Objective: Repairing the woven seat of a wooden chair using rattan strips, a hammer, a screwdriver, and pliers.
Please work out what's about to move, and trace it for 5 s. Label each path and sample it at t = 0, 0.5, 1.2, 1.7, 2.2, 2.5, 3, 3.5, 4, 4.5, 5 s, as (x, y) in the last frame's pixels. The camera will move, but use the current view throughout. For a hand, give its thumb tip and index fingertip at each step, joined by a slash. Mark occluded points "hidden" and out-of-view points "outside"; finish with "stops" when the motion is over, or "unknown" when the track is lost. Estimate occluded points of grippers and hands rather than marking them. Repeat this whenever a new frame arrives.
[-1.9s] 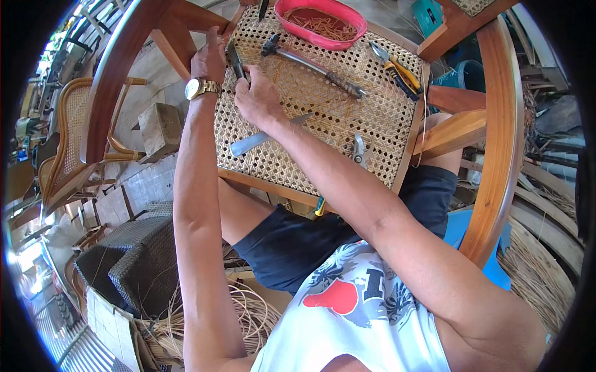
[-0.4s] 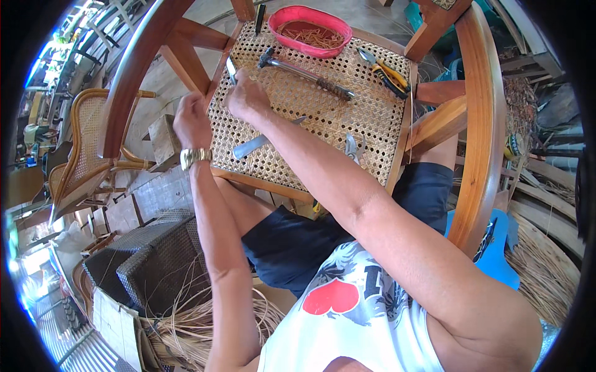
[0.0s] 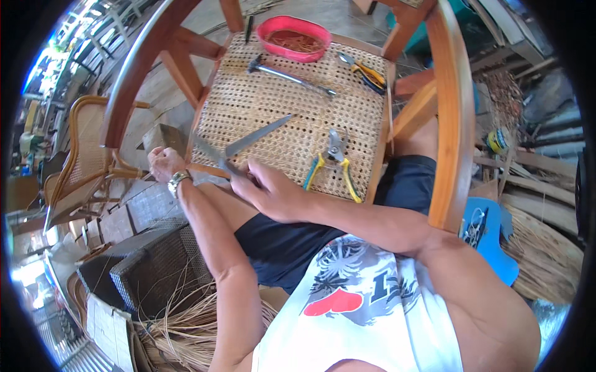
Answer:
dark-handled knife: (222, 161) (455, 238) (434, 239) (447, 229) (444, 239) (440, 236) (440, 233) (442, 239) (440, 245) (452, 271) (442, 269)
left hand: (164, 150)/(158, 151) (177, 131)/(169, 137) (178, 129)/(171, 135) (175, 131)/(171, 137) stops
right hand: (238, 182)/(242, 181) (461, 252)/(462, 253) (460, 221)/(450, 223) (474, 215)/(458, 217) (453, 225)/(445, 234) (443, 232)/(446, 235) (443, 244)/(449, 240) (442, 249)/(447, 249) (441, 253)/(446, 253) (453, 266)/(452, 270) (438, 268)/(440, 271)

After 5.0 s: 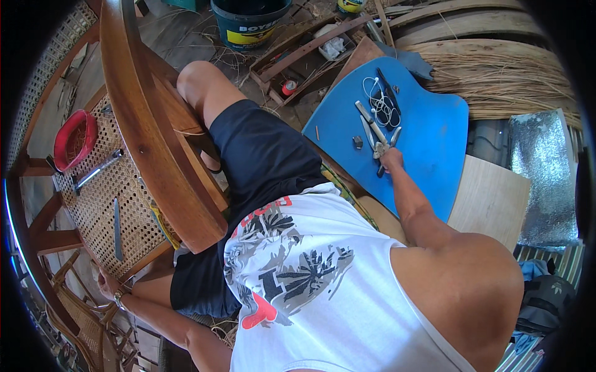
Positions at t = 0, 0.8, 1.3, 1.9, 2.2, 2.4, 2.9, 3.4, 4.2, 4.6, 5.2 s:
dark-handled knife: (390, 149) (371, 159) (321, 187) hidden hidden hidden hidden hidden hidden hidden hidden
small rattan peg: hidden hidden hidden hidden hidden (82, 129) (79, 133) (73, 137) (68, 225) (72, 220) (80, 214)
left hand: (100, 265)/(102, 270) (105, 270)/(106, 272) (79, 250)/(82, 253) (77, 225)/(78, 226) (74, 221)/(75, 224) (73, 223)/(74, 226) (73, 226)/(74, 229) (74, 223)/(74, 226) (68, 229)/(72, 223) (70, 223)/(74, 218) (83, 220)/(77, 216)
right hand: (379, 158)/(384, 158) (356, 132)/(363, 130) unknown

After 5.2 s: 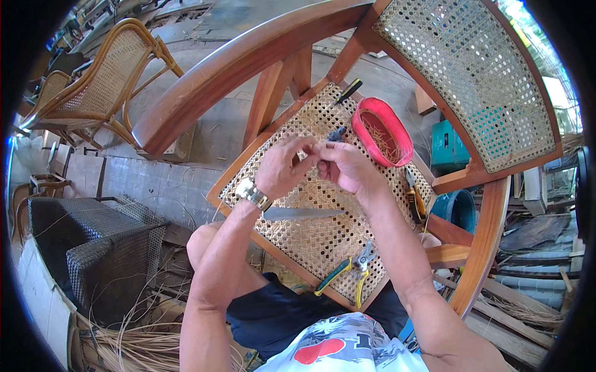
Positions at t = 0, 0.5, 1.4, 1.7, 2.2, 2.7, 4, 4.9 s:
small rattan peg: (317, 149) (308, 160) (301, 163) (298, 157) (272, 125) (273, 122) (271, 124) (265, 132)
left hand: (313, 158)/(313, 143) (306, 177)/(303, 165) (298, 173)/(297, 165) (291, 163)/(292, 159) (266, 129)/(268, 123) (270, 128)/(270, 124) (268, 131)/(266, 125) (256, 136)/(250, 132)
right hand: (318, 145)/(315, 147) (306, 169)/(304, 173) (304, 167)/(306, 170) (298, 162)/(300, 165) (277, 125)/(275, 124) (277, 123)/(277, 125) (276, 131)/(273, 127) (277, 135)/(271, 130)

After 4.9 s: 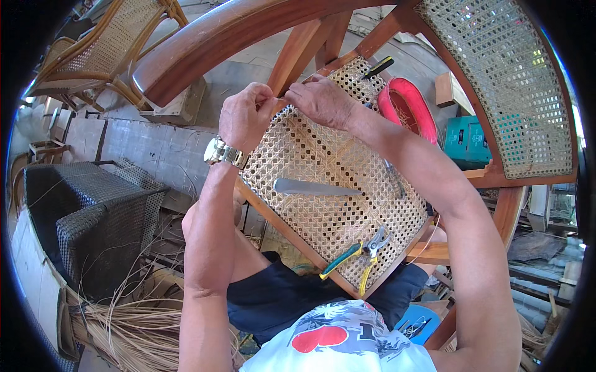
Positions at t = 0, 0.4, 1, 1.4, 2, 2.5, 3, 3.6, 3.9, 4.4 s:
metal claw hammer: (389, 169) (389, 169) (377, 146) (366, 138) (318, 127) (318, 127) (339, 148) (325, 128) (319, 126) (327, 120)
left hand: (275, 100)/(269, 95) (268, 112)/(263, 108) (268, 117)/(263, 114) (271, 112)/(268, 107) (270, 116)/(266, 114) (268, 116)/(264, 114) stops
right hand: (297, 102)/(292, 96) (296, 103)/(295, 99) (366, 136)/(377, 117) (361, 143)/(364, 144) (318, 134)/(326, 119) (318, 132)/(326, 115) (333, 133)/(335, 142) (324, 129)/(325, 111) (320, 129)/(318, 113) (319, 122)/(319, 109)

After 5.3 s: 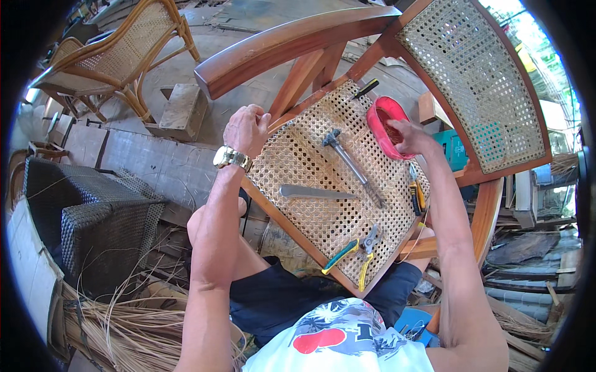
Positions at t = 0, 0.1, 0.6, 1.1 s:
right hand: (397, 146)/(388, 122) (397, 149)/(389, 126) (398, 137)/(400, 135) (403, 134)/(401, 134)

